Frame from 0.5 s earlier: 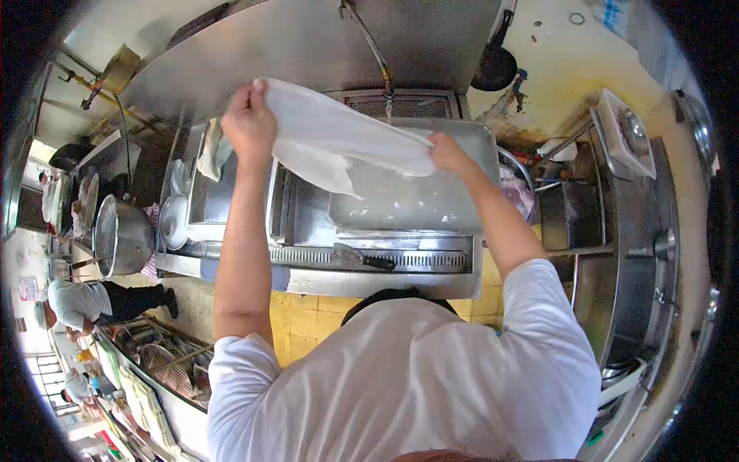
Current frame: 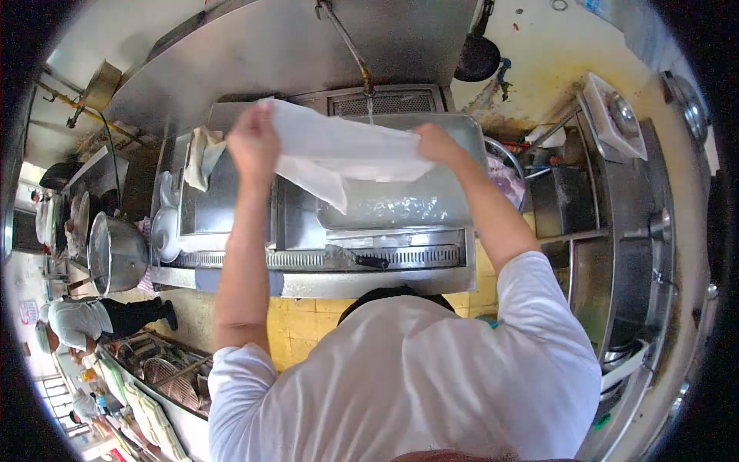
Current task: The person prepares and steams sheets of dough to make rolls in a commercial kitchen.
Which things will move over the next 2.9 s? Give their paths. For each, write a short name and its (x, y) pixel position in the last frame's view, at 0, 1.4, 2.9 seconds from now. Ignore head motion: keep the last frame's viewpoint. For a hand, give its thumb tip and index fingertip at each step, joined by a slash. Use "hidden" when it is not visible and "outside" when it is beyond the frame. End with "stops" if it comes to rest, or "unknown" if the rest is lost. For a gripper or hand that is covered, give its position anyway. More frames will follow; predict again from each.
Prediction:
wet white steaming cloth: (339, 149) (372, 166) (381, 172)
left hand: (269, 107)/(267, 107) (331, 122)/(333, 116) (362, 189)/(358, 189)
right hand: (421, 143)/(416, 139) (389, 136)/(382, 130) (430, 185)/(431, 182)

